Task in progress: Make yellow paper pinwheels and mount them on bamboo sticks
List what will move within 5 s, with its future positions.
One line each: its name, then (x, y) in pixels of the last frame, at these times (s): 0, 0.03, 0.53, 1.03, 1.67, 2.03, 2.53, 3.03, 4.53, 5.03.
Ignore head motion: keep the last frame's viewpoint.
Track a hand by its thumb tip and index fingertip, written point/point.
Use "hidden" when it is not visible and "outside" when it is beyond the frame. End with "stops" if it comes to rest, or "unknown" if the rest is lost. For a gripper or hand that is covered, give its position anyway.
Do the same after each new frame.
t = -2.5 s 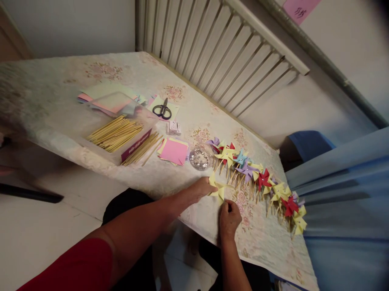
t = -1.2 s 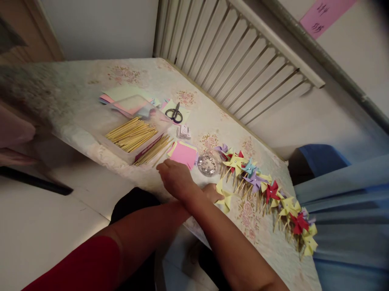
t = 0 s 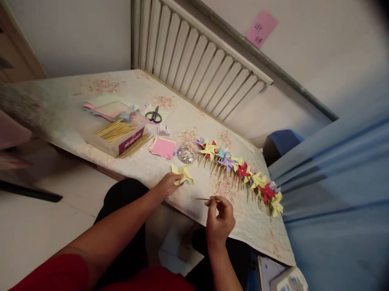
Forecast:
yellow paper pinwheel: (183, 175) (182, 176) (182, 190) (185, 192) (190, 198) (192, 199) (193, 201) (194, 202) (193, 203) (195, 207)
thin bamboo stick: (208, 200) (210, 200) (213, 211) (206, 215) (203, 216) (202, 216) (204, 218) (202, 218) (217, 213) (216, 207)
left hand: (188, 175)/(184, 174) (187, 176)/(183, 175) (186, 188)/(181, 189) (189, 192)/(187, 192) (197, 200)/(194, 192) (198, 203)/(196, 194) (200, 205)/(196, 199) (199, 205)/(197, 198) (198, 207)/(193, 201) (200, 214)/(197, 205)
right hand: (214, 202)/(214, 200) (219, 202)/(220, 199) (221, 222)/(218, 223) (215, 229)/(211, 226) (210, 229)/(206, 226) (208, 229)/(204, 226) (209, 229)/(204, 226) (207, 229)/(203, 227) (235, 226)/(230, 224) (230, 213)/(225, 212)

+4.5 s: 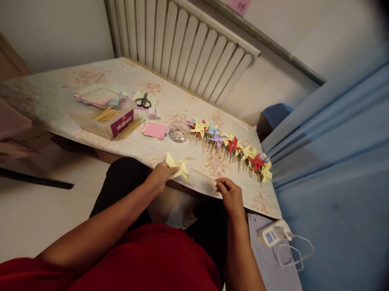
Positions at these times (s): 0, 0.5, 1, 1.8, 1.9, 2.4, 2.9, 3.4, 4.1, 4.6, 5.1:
thin bamboo stick: (204, 175) (202, 171) (200, 172) (202, 172) (204, 171) (188, 184) (175, 188) (177, 190) stops
right hand: (218, 183)/(215, 183) (214, 174)/(210, 174) (211, 175)/(207, 176) (215, 178)/(213, 178) (214, 180)/(213, 180) (187, 197)/(186, 198) (174, 206)/(174, 209) (172, 204)/(173, 206) (173, 201)/(174, 202) stops

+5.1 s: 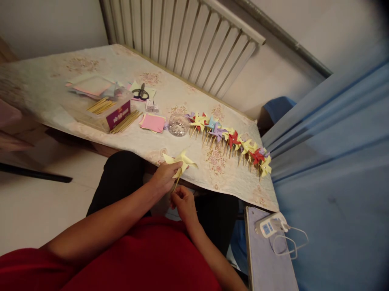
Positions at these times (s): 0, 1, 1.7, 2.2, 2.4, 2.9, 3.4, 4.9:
yellow paper pinwheel: (182, 162) (181, 162) (171, 158) (172, 160) (172, 160) (173, 161) (173, 161) hidden
thin bamboo stick: (177, 184) (177, 186) (191, 182) (193, 180) (194, 180) (195, 181) (196, 182) (204, 186)
left hand: (185, 163)/(184, 158) (184, 163)/(183, 159) (175, 161)/(173, 157) (176, 162)/(174, 158) stops
right hand: (172, 194)/(174, 196) (174, 197)/(175, 199) (188, 196)/(187, 197) (189, 194)/(189, 189) (190, 192)/(190, 188) (193, 190)/(191, 189) (193, 190)/(193, 188) (203, 185)/(203, 182)

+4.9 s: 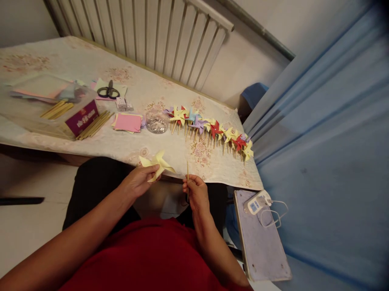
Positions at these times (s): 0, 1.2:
thin bamboo stick: (188, 179) (165, 176)
right hand: (186, 179)/(187, 177) (164, 183)/(165, 176)

